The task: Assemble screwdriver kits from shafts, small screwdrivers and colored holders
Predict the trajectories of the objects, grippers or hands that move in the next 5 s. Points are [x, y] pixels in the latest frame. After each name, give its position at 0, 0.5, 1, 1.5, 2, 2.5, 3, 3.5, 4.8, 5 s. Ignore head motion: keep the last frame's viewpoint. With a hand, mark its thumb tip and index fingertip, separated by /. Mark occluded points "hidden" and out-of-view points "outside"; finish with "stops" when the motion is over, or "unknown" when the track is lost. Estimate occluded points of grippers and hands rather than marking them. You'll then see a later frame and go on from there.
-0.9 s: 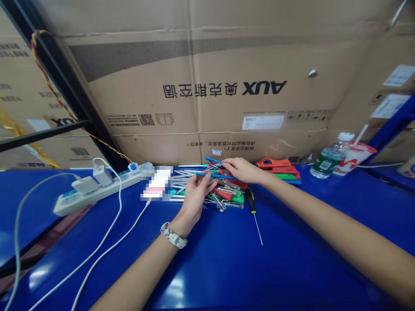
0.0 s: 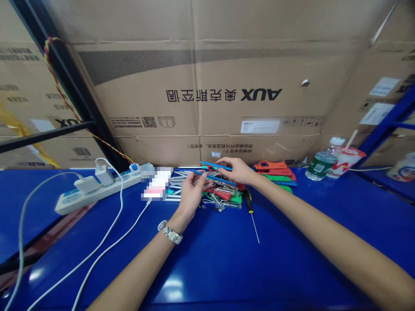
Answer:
blue plastic holder half: [217, 179] [217, 178] [236, 178] [228, 181] [212, 177] [212, 185] [210, 183] [208, 181] [266, 168] [266, 172]
blue plastic holder half: [217, 166] [219, 164] [248, 181] [236, 168] [219, 163] [221, 162] [219, 161] [222, 158] [272, 170] [270, 170]
left hand: [209, 172]/[206, 174] [209, 170]/[206, 172] [234, 175]/[229, 174] [219, 174]/[214, 177] [205, 169]/[202, 172] [209, 171]/[207, 172] [204, 170]/[202, 173] [196, 170]/[198, 173] [260, 166]/[257, 161] [261, 172]/[263, 169]
right hand: [218, 170]/[214, 166] [219, 169]/[216, 164] [243, 183]/[234, 173] [238, 172]/[229, 169] [216, 171]/[216, 162] [215, 169]/[217, 165] [211, 171]/[216, 164] [212, 163]/[220, 167] [276, 175]/[264, 165] [272, 175]/[263, 166]

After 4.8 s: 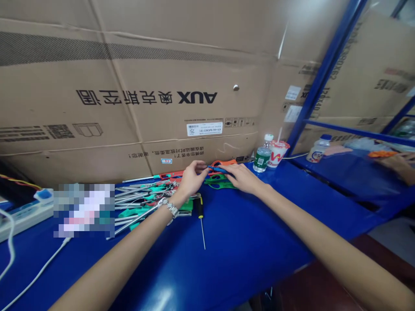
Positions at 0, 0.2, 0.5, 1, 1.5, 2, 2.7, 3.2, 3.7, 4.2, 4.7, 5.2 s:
black and yellow screwdriver: [201, 216] [201, 216] [201, 216] [201, 216] [201, 216] [201, 216] [201, 216] [201, 216] [207, 211] [187, 204] [173, 202] [174, 208]
blue plastic holder half: [214, 171] [216, 174] [219, 177] [216, 177] [225, 179] stops
red holder with metal shaft: hidden hidden hidden hidden [184, 192] [184, 192] [172, 212] [154, 250] [174, 237] [165, 243] [157, 247] [156, 247]
left hand: [210, 169]/[207, 165] [213, 175]/[215, 171] [213, 175]/[216, 174] [206, 176]/[211, 175] [162, 211]/[169, 207] [162, 205]/[168, 205] [152, 225]/[154, 213] [163, 255]/[165, 245] [193, 241]/[191, 228] [180, 245]/[179, 236] [177, 246]/[170, 238] [177, 247]/[167, 244]
right hand: [226, 176]/[216, 167] [224, 175]/[216, 167] [226, 178]/[219, 166] [226, 179]/[220, 168] [189, 179]/[185, 180] [177, 177]/[178, 176] [179, 206]/[184, 211] [185, 215]/[186, 218] [204, 209]/[206, 199] [182, 205]/[190, 187] [165, 211]/[171, 191] [162, 220]/[174, 200]

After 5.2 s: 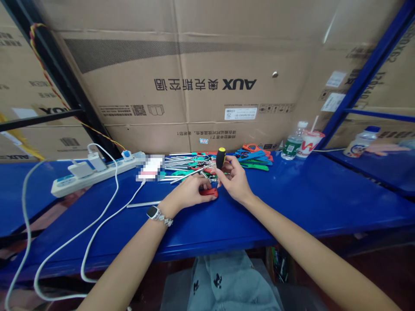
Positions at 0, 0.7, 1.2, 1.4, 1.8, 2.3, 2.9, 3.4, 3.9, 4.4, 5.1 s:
left hand: [217, 197]/[209, 195] [218, 196]/[208, 196] [213, 170]/[214, 162] [220, 157]/[225, 152] [224, 154]/[218, 148] [227, 159]/[218, 153] [216, 152]/[219, 147] [218, 153]/[223, 151] [220, 154]/[224, 155] [221, 156]/[224, 156] [226, 158]/[213, 154]
right hand: [213, 170]/[219, 161] [207, 171]/[219, 173] [210, 172]/[210, 176] [213, 172]/[212, 176] [208, 171]/[217, 173] [207, 173]/[217, 176] [212, 170]/[211, 174] [211, 175]/[212, 177] [212, 173]/[211, 178] [214, 174]/[214, 178] [209, 173]/[218, 173]

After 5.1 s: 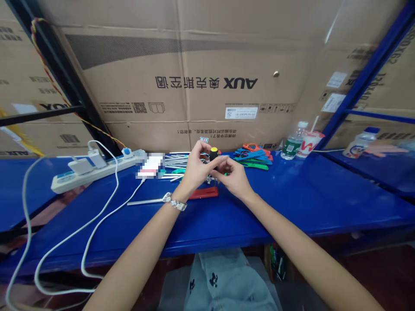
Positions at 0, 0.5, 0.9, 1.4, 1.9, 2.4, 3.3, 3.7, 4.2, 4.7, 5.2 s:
black and yellow screwdriver: [214, 163] [215, 163] [215, 163] [213, 164] [213, 163] [218, 162] [238, 183] [235, 181] [239, 179] stops
red holder with metal shaft: [197, 194] [197, 194] [197, 194] [197, 194] [197, 194] [197, 194] [206, 191] [206, 188] [203, 182] [199, 189] [191, 192]
left hand: [226, 157]/[213, 152] [226, 156]/[214, 152] [224, 155]/[216, 151] [224, 157]/[214, 152] [222, 154]/[214, 149] [216, 148]/[214, 147] [214, 184]/[214, 188] [215, 181]/[215, 184] [213, 167]/[212, 170] [195, 176]/[195, 180] [185, 167]/[187, 168]
right hand: [208, 171]/[218, 171] [208, 170]/[216, 171] [208, 172]/[211, 167] [207, 171]/[212, 168] [208, 170]/[213, 171] [210, 169]/[211, 169] [235, 178]/[240, 186] [228, 176]/[234, 177] [213, 180]/[212, 179] [215, 197]/[216, 188] [194, 202]/[200, 192]

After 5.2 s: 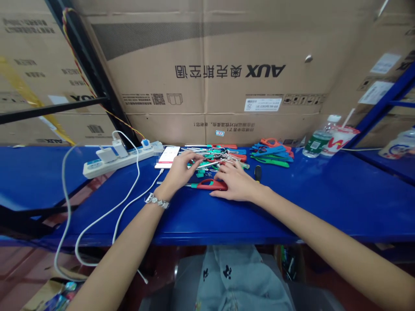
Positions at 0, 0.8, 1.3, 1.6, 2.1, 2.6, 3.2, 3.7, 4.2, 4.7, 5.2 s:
red holder with metal shaft: [209, 185] [222, 168] [238, 192] [238, 191] [240, 191] [238, 194] [244, 195] [244, 194] [245, 192] [244, 197] [242, 200]
left hand: [203, 159]/[205, 161] [194, 132]/[197, 145] [214, 146]/[213, 160] [215, 146]/[212, 160] [217, 146]/[213, 162] [217, 148]/[214, 162] [218, 148]/[216, 161] [217, 147]/[215, 160] [227, 160]/[225, 164] [208, 140]/[209, 146] [200, 136]/[205, 143]
right hand: [211, 195]/[216, 185] [223, 163]/[225, 172] [217, 167]/[219, 176] [217, 165]/[218, 175] [218, 164]/[220, 175] [218, 170]/[218, 180] [218, 163]/[220, 177] [221, 169]/[221, 178] [222, 159]/[218, 170] [221, 164]/[222, 177] [218, 167]/[221, 181]

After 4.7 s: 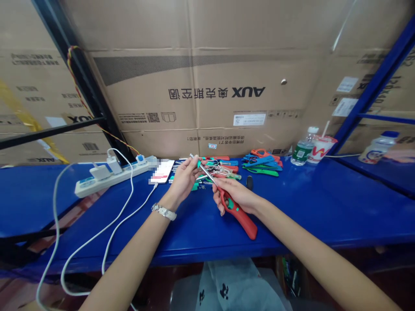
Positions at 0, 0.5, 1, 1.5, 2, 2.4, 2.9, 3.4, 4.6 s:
red holder with metal shaft: [235, 209] [234, 213] [235, 206] [227, 197] [222, 187] [222, 187] [216, 182] [215, 181] [217, 168]
left hand: [200, 156]/[201, 160] [193, 152]/[198, 158] [194, 168]/[198, 163] [193, 174]/[198, 172] [222, 177]/[216, 177] [222, 178]/[223, 173] [214, 173]/[216, 168] [211, 172]/[215, 168] [207, 162]/[211, 161]
right hand: [212, 178]/[214, 190] [210, 180]/[214, 194] [214, 175]/[217, 186] [210, 172]/[207, 177] [215, 167]/[211, 157] [210, 173]/[206, 161] [213, 183]/[208, 168] [213, 184]/[208, 168] [215, 164]/[209, 162]

